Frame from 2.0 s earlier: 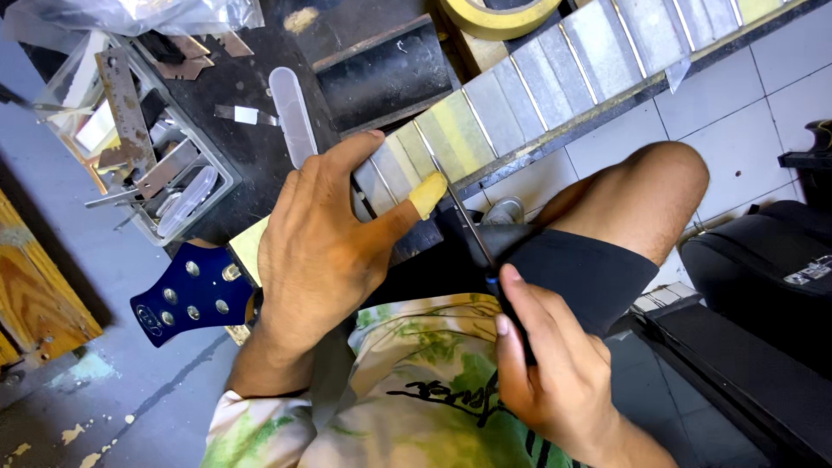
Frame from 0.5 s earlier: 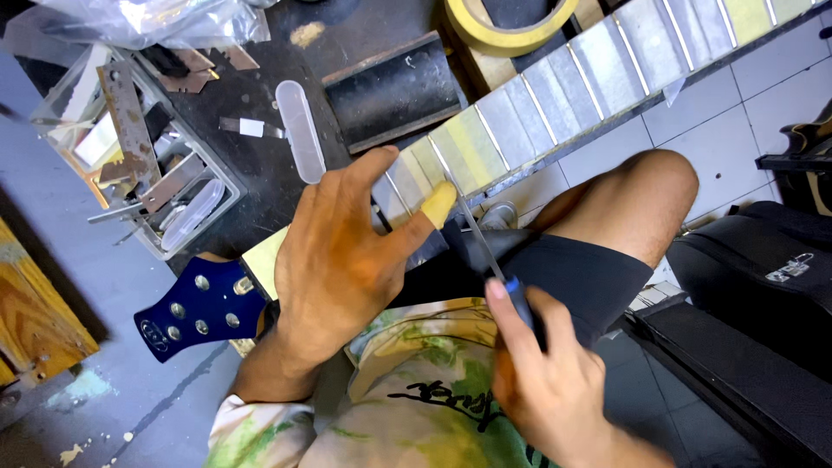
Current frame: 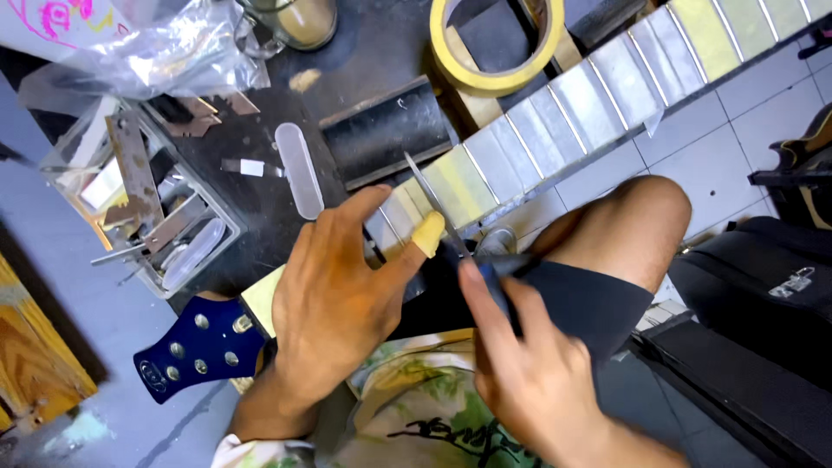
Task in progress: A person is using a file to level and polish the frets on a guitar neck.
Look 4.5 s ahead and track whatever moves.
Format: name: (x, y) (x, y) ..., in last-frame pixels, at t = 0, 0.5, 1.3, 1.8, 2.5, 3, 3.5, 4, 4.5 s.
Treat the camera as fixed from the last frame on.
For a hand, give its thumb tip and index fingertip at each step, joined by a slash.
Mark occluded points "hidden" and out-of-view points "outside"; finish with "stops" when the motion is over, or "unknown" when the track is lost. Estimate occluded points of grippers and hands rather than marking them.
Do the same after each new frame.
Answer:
thin metal file with black and blue handle: (464, 251) (497, 310) (487, 293) (491, 303) (484, 289) (482, 286) (492, 298) (560, 259) (551, 289)
left hand: (399, 248)/(424, 223) (405, 253)/(434, 219) (403, 247)/(431, 232) (404, 244)/(431, 216) (409, 252)/(429, 217) (417, 238)/(425, 217) (409, 246)/(426, 212) (420, 245)/(404, 210) (466, 247)/(408, 182)
right hand: (507, 334)/(475, 272) (521, 365)/(508, 329) (509, 348)/(501, 309) (513, 354)/(508, 304) (513, 347)/(486, 299) (511, 352)/(495, 304) (516, 350)/(506, 306) (562, 328)/(581, 273) (577, 356)/(583, 301)

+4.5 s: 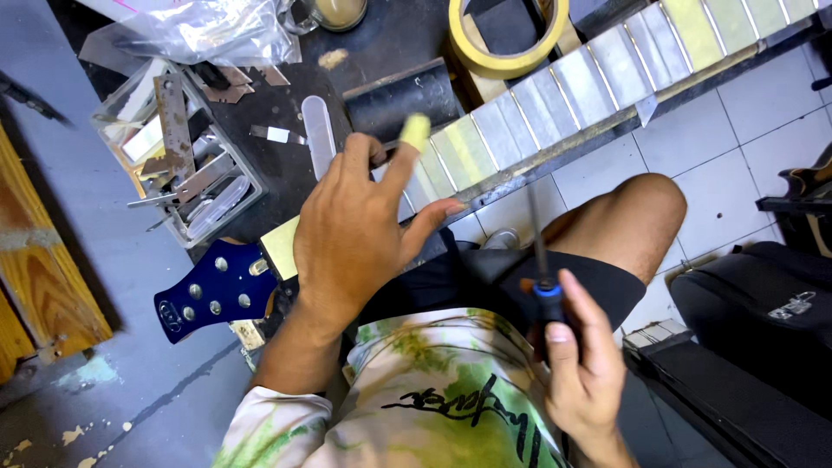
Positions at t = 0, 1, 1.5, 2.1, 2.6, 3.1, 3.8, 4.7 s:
thin metal file with black and blue handle: (542, 264) (493, 266) (466, 212) (467, 235) (493, 267) (481, 249) (466, 210) (494, 262)
left hand: (464, 206)/(417, 146) (405, 216)/(443, 190) (393, 216)/(438, 182) (407, 203)/(420, 184) (389, 217)/(438, 182) (403, 216)/(421, 206) (418, 213)/(444, 175) (406, 219)/(427, 192)
right hand: (561, 326)/(571, 278) (513, 325)/(513, 284) (488, 282)/(491, 230) (486, 295)/(486, 243) (512, 323)/(516, 279) (504, 313)/(506, 266) (486, 276)/(491, 220) (516, 307)/(513, 268)

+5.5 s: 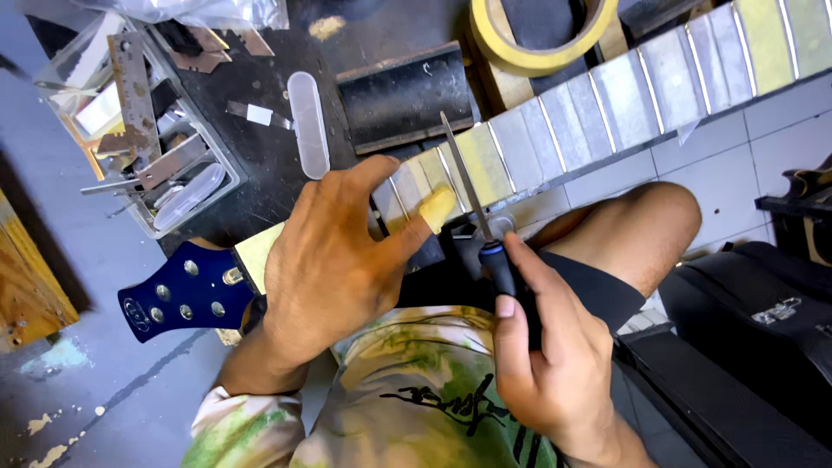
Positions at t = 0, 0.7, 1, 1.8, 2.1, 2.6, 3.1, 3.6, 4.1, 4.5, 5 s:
thin metal file with black and blue handle: (485, 230) (475, 223) (474, 234) (492, 278) (466, 223) (476, 241) (498, 260) (469, 216) (474, 221) (474, 221) (488, 291)
left hand: (413, 226)/(438, 195) (402, 229)/(428, 199) (404, 227)/(438, 189) (422, 235)/(440, 214) (410, 227)/(442, 202) (425, 231)/(434, 210) (407, 238)/(420, 235) (399, 232)/(449, 209) (429, 240)/(437, 204) (420, 233)/(425, 219) (410, 234)/(394, 174)
right hand: (511, 300)/(515, 242) (504, 308)/(502, 247) (501, 306)/(493, 252) (500, 332)/(507, 277) (491, 297)/(492, 233) (497, 321)/(503, 258) (523, 339)/(529, 279) (493, 310)/(497, 243) (507, 314)/(512, 247) (503, 307)/(508, 237) (506, 358)/(495, 319)

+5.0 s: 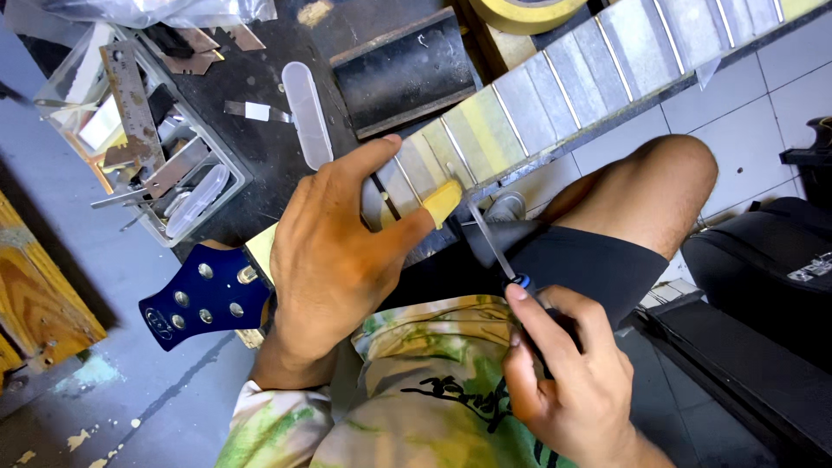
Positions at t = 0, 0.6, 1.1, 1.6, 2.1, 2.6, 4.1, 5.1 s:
thin metal file with black and blue handle: (506, 266) (493, 222) (491, 244) (515, 264) (469, 182) (505, 263) (506, 259) (501, 254)
left hand: (419, 213)/(396, 153) (422, 214)/(415, 151) (414, 207)/(418, 207) (413, 220)/(430, 178) (402, 203)/(450, 174) (422, 207)/(408, 181) (396, 211)/(440, 179) (403, 212)/(444, 173)
right hand: (532, 333)/(516, 294) (519, 307)/(515, 250) (523, 322)/(515, 268) (545, 335)/(530, 283) (502, 283)/(493, 212) (531, 327)/(537, 287) (524, 327)/(520, 264) (526, 322)/(509, 261)

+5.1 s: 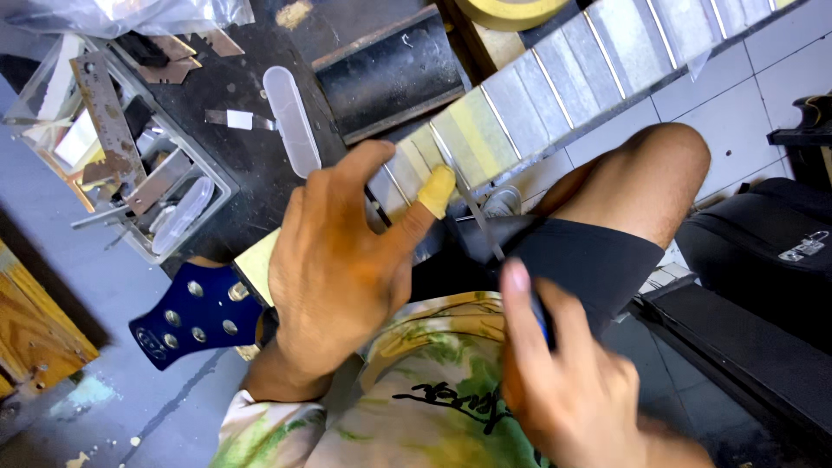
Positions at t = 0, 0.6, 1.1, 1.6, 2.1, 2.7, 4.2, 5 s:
thin metal file with black and blue handle: (499, 256) (467, 193) (610, 225) (543, 256) (505, 268) (478, 203) (457, 164) (502, 237)
left hand: (397, 218)/(437, 177) (396, 214)/(422, 187) (481, 246)/(446, 177) (419, 264)/(400, 235) (386, 235)/(419, 206) (374, 238)/(432, 198) (397, 230)/(403, 157) (362, 236)/(432, 184)
right hand: (527, 323)/(508, 264) (499, 280)/(494, 213) (605, 297)/(651, 245) (566, 324)/(576, 262) (532, 331)/(534, 283) (513, 294)/(506, 241) (484, 265)/(481, 192) (536, 307)/(538, 248)

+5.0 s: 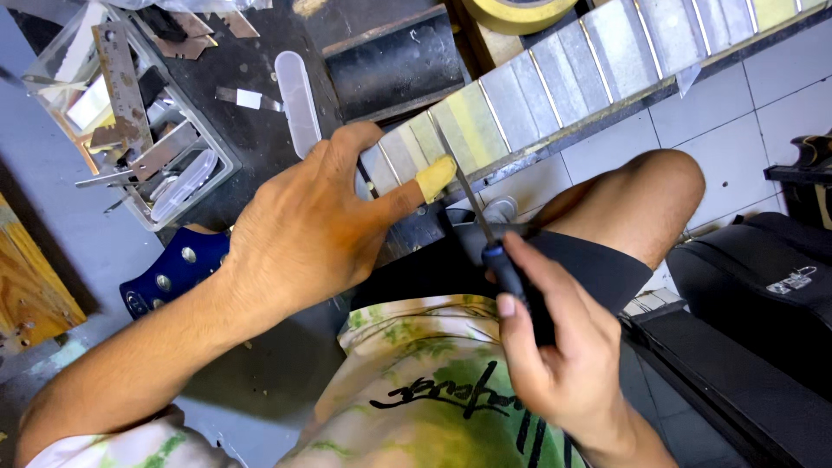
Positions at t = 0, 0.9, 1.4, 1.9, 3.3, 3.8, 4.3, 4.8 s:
thin metal file with black and blue handle: (486, 231) (464, 184) (472, 191) (460, 176) (524, 234) (482, 235) (494, 251) (486, 233)
left hand: (355, 223)/(425, 179) (376, 219)/(417, 174) (374, 226)/(414, 185) (366, 226)/(422, 180) (368, 232)/(403, 204) (378, 221)/(429, 187) (387, 226)/(411, 188) (383, 231)/(417, 197)
right hand: (513, 300)/(520, 245) (487, 259)/(489, 189) (493, 272)/(492, 205) (481, 257)/(480, 189) (538, 309)/(546, 257) (504, 296)/(498, 246) (526, 327)/(516, 282) (504, 303)/(498, 248)

